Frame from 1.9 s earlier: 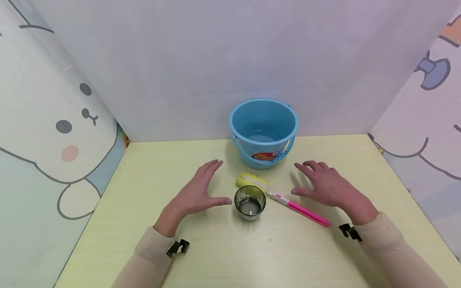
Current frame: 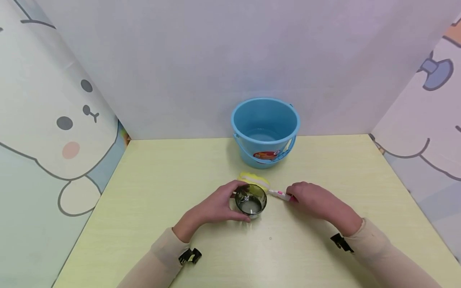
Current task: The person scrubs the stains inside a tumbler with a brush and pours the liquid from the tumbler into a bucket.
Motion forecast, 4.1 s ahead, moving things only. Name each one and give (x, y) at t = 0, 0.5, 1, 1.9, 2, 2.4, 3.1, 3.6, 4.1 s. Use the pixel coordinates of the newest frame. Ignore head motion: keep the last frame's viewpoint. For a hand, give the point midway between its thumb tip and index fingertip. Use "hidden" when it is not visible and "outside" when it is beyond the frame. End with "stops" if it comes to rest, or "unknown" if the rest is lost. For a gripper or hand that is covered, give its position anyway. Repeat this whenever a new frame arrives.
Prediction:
yellow sponge brush with pink handle: (281, 194) (283, 188) (291, 182) (304, 172) (303, 171) (297, 167) (282, 165) (270, 164) (263, 166)
smoky gray glass tumbler: (251, 201) (251, 201) (251, 201) (252, 199) (252, 198) (253, 196) (256, 194) stops
left hand: (250, 205) (250, 205) (251, 204) (251, 201) (252, 200) (254, 200) (256, 197) stops
right hand: (294, 205) (295, 197) (304, 191) (319, 178) (319, 176) (316, 169) (297, 161) (279, 162) (268, 164)

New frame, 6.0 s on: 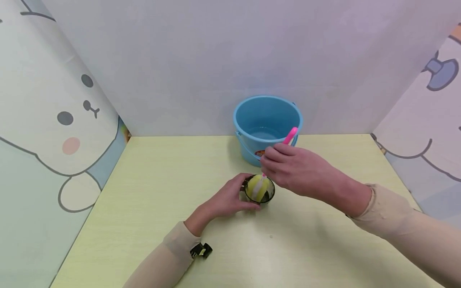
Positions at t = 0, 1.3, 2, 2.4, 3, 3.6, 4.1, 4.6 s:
yellow sponge brush with pink handle: (271, 166) (275, 166) (274, 164) (274, 163) (279, 161) stops
right hand: (275, 165) (281, 168) (281, 167) (282, 165) (289, 162) (291, 167) stops

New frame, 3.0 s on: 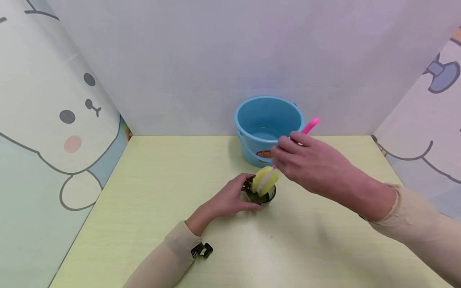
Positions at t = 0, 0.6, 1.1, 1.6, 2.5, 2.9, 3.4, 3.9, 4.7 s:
yellow sponge brush with pink handle: (280, 161) (283, 163) (283, 165) (281, 163) (291, 162) (296, 166) (293, 170) (288, 169) (295, 165)
right hand: (290, 162) (292, 168) (292, 170) (292, 168) (305, 165) (308, 167) (305, 171) (299, 170) (309, 168)

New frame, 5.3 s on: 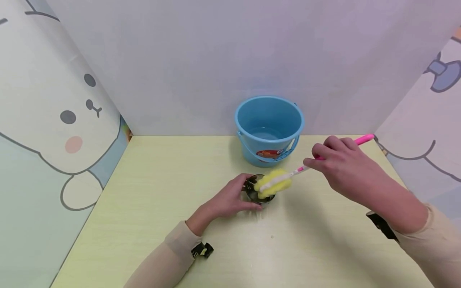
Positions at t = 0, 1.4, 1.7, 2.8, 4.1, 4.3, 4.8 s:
yellow sponge brush with pink handle: (304, 167) (291, 173) (291, 172) (308, 169) (319, 170) (320, 170) (325, 170)
right hand: (320, 168) (301, 177) (301, 175) (320, 174) (331, 175) (331, 175) (337, 175)

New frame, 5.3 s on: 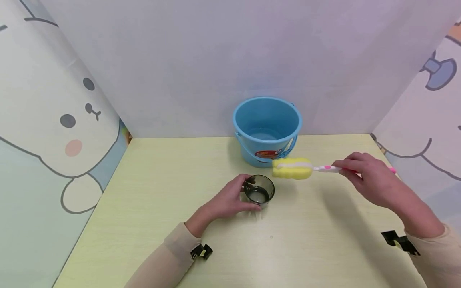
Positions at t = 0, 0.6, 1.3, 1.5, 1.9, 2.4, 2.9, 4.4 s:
yellow sponge brush with pink handle: (328, 169) (330, 174) (325, 182) (323, 183) (322, 185) stops
right hand: (341, 173) (343, 179) (336, 184) (335, 186) (335, 188) (333, 190) (332, 186) (316, 121)

